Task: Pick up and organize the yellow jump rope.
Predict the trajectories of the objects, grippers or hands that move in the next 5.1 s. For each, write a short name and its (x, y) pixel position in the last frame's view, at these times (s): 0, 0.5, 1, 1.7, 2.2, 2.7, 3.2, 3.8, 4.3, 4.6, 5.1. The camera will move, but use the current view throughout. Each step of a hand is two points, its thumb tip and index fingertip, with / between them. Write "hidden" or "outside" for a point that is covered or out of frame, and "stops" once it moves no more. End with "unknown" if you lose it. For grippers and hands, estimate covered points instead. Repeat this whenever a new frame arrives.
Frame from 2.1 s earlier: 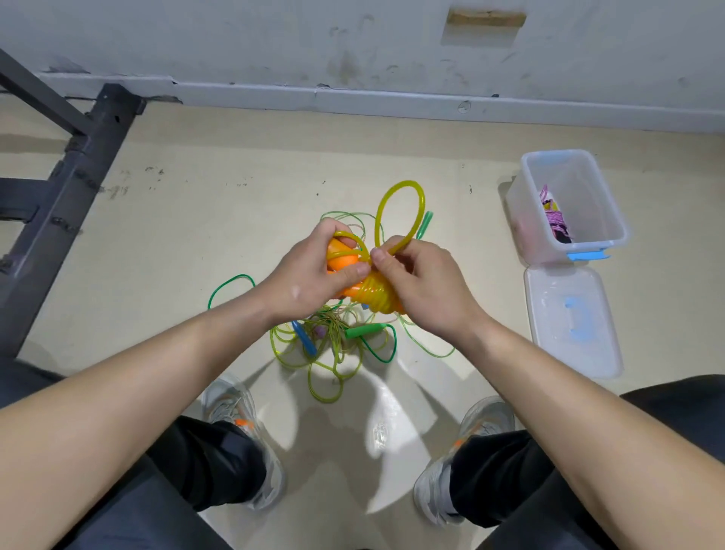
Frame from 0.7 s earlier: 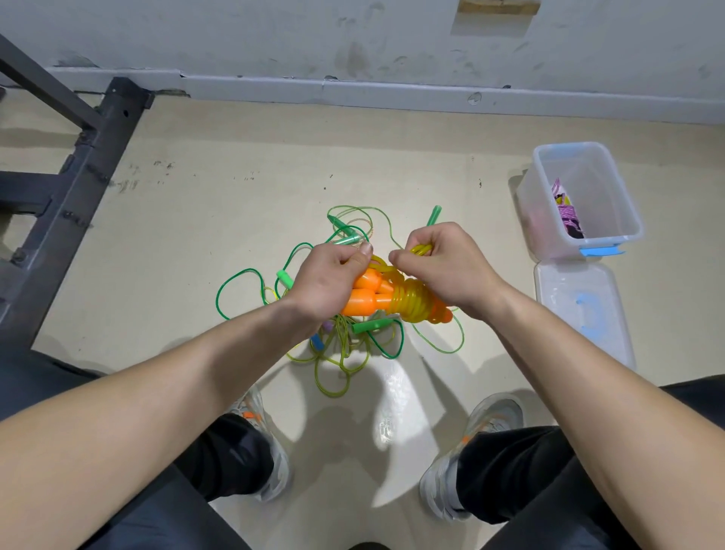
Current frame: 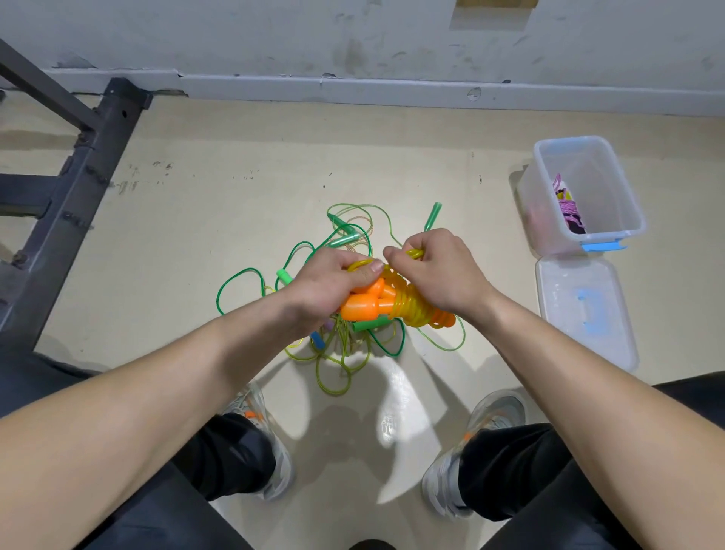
yellow jump rope with orange handles: (394, 302) (375, 304) (364, 308) (365, 300) (363, 304) (351, 299) (354, 309) (379, 309) (425, 253) (494, 202) (588, 183)
left hand: (391, 259)/(388, 274) (374, 277)/(381, 268) (366, 273)/(384, 271) (374, 229)/(368, 240) (376, 238)/(355, 240) (382, 241)/(383, 258) (394, 273)/(382, 256) (423, 289)/(399, 259) (477, 210)/(443, 194) (548, 127)/(514, 145) (600, 160)/(594, 153)
right hand: (387, 244)/(407, 272) (377, 258)/(393, 284) (370, 277)/(388, 272) (367, 269)/(372, 261) (377, 248)/(381, 261) (378, 245)/(382, 256) (399, 223)/(408, 247) (422, 213)/(432, 235) (476, 189)/(461, 210) (516, 185)/(513, 185) (602, 177)/(622, 169)

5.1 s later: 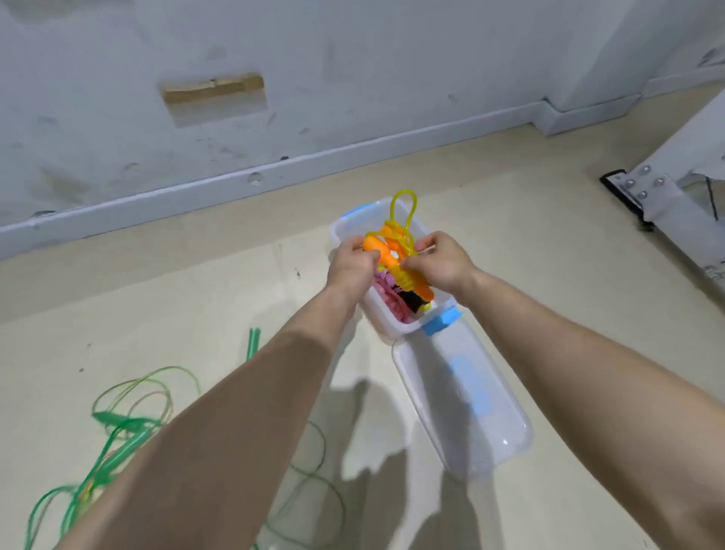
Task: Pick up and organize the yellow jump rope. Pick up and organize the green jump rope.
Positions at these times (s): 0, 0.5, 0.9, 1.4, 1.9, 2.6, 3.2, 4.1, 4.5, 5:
yellow jump rope with orange handles: (397, 259) (405, 266) (412, 270) stops
green jump rope with bright green handles: (74, 499) (74, 499) (74, 499) (74, 499) (241, 540) (116, 483) (92, 514) (95, 482) (36, 437) outside
left hand: (384, 255)/(377, 246) (405, 249)/(406, 261) (334, 291)/(340, 298) outside outside outside outside outside outside outside
right hand: (399, 266)/(414, 251) (422, 279)/(422, 272) (366, 302)/(372, 296) (232, 524)/(235, 502) outside outside outside outside outside outside

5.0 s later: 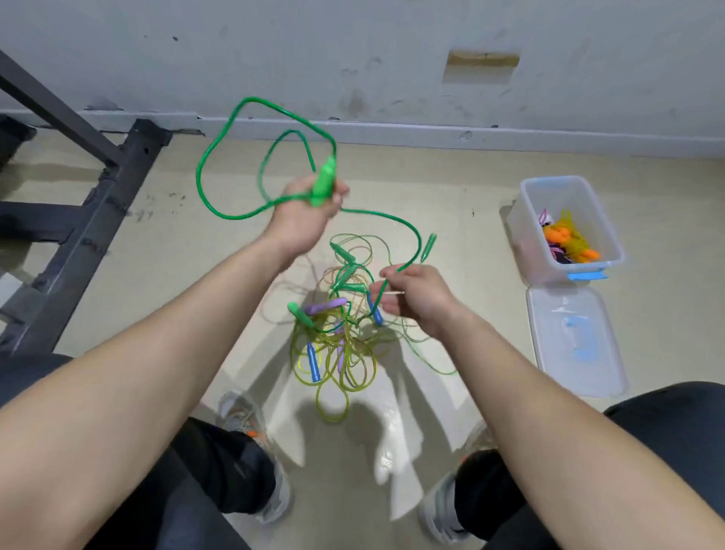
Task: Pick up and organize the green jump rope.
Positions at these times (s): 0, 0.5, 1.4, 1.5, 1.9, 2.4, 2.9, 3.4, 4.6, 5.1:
green jump rope with bright green handles: (324, 187) (393, 269) (332, 199) (332, 201) (323, 231) (386, 248) (387, 203) (426, 225) (283, 195) (314, 191)
left hand: (336, 199)/(346, 192) (411, 290)/(403, 301) (338, 159)/(337, 174) (338, 162)/(337, 177) (329, 242)/(327, 243) (403, 270)/(396, 262) (397, 234)/(377, 224) (437, 260)/(418, 250) (277, 180)/(265, 174) (314, 183)/(315, 180)
right hand: (389, 278)/(383, 279) (434, 187)/(426, 183) (337, 299)/(361, 277) (335, 300)/(343, 289) (386, 232)/(378, 251) (443, 122)/(435, 132) (472, 70)/(467, 86) (487, 55)/(466, 80) (432, 251)/(434, 246) (438, 308)/(448, 289)

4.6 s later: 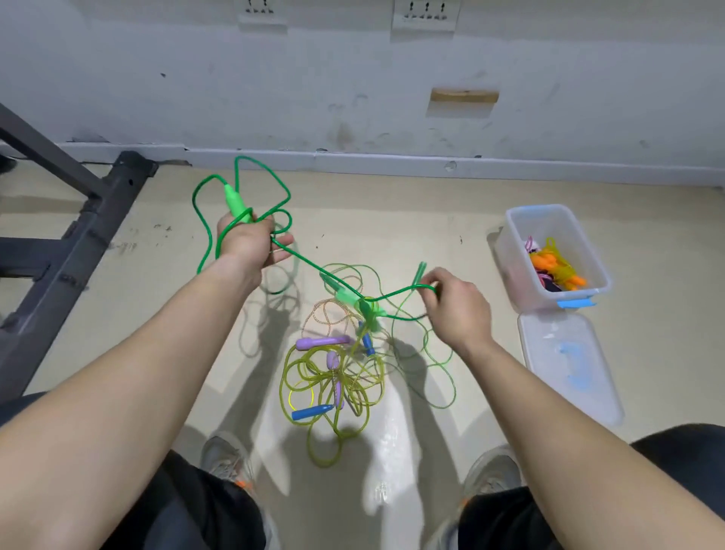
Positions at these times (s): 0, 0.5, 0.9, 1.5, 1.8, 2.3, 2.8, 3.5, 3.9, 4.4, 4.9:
green jump rope with bright green handles: (272, 236) (304, 231) (337, 229) (312, 250) (350, 296) (377, 315) (358, 315) (382, 324) (377, 350) (369, 319) (360, 330)
left hand: (265, 220)/(254, 215) (304, 222)/(305, 220) (344, 221)/(343, 217) (305, 240)/(291, 231) (356, 308)/(354, 300) (384, 341)/(382, 321) (325, 369)/(290, 361) (405, 322)/(396, 322) (403, 334)/(408, 330) (355, 266)/(365, 286) (359, 296)/(372, 298)
right hand: (425, 288)/(427, 282) (433, 345)/(441, 324) (357, 312)/(366, 323) (378, 312)/(379, 328) (393, 251)/(383, 260) (410, 244)/(406, 243) (458, 275)/(450, 265) (404, 248)/(410, 252) (453, 239)/(458, 252) (384, 308)/(372, 327) (368, 313)/(367, 321)

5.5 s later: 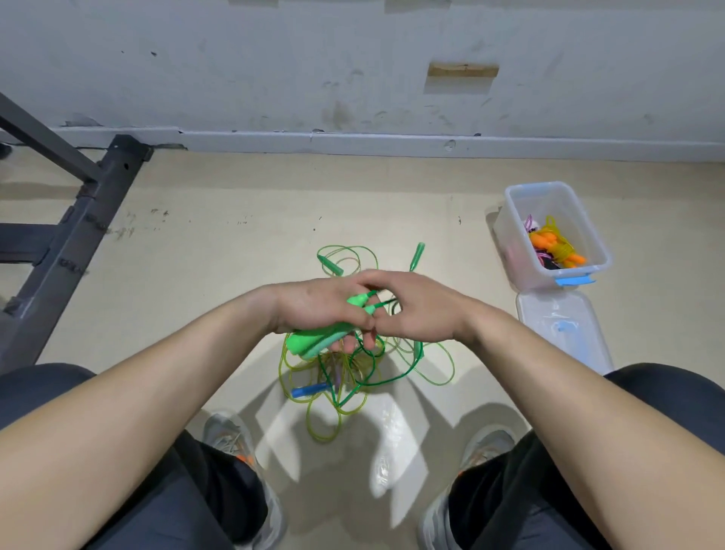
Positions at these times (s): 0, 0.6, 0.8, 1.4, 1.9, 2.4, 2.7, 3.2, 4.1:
green jump rope with bright green handles: (334, 332) (335, 316) (340, 324) (359, 345) (354, 348) (362, 338) (345, 319) (346, 330) (352, 284)
left hand: (374, 328)/(372, 337) (359, 260)/(381, 308) (367, 284)/(396, 296) (385, 311)/(401, 321) (380, 316)/(398, 311) (382, 295)/(393, 306) (346, 266)/(360, 271) (346, 271)/(366, 279) (355, 251)/(359, 236)
right hand: (366, 324)/(346, 304) (395, 261)/(397, 271) (406, 255)/(401, 258) (399, 276)/(407, 271) (402, 267)/(415, 280) (408, 249)/(418, 267) (368, 298)/(359, 297) (348, 312)/(352, 319) (342, 312)/(325, 303)

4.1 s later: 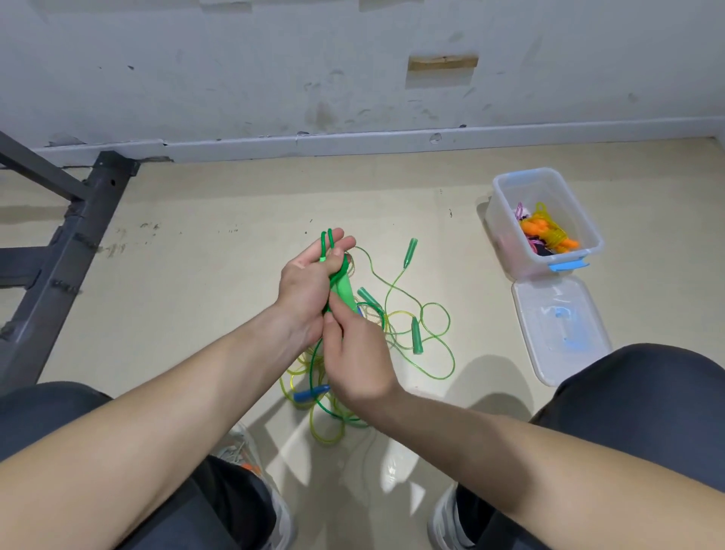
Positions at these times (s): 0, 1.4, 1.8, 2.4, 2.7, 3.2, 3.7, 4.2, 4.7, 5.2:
green jump rope with bright green handles: (341, 286) (337, 324) (339, 317) (347, 317) (347, 324) (344, 328) (346, 324) (339, 325) (328, 308) (316, 289)
left hand: (342, 252)/(344, 236) (368, 307)/(380, 293) (350, 290)/(373, 276) (363, 286)/(364, 278) (359, 300)/(362, 288) (361, 292)/(366, 297) (358, 299)/(367, 292) (363, 301)/(365, 302) (345, 290)/(349, 288) (308, 269)/(319, 266)
right hand: (332, 315)/(316, 306) (384, 291)/(363, 291) (375, 278)/(371, 285) (378, 278)/(386, 289) (375, 287)/(379, 288) (375, 287)/(379, 288) (377, 291)/(372, 289) (362, 295)/(367, 299) (365, 274)/(382, 300) (373, 266)/(352, 273)

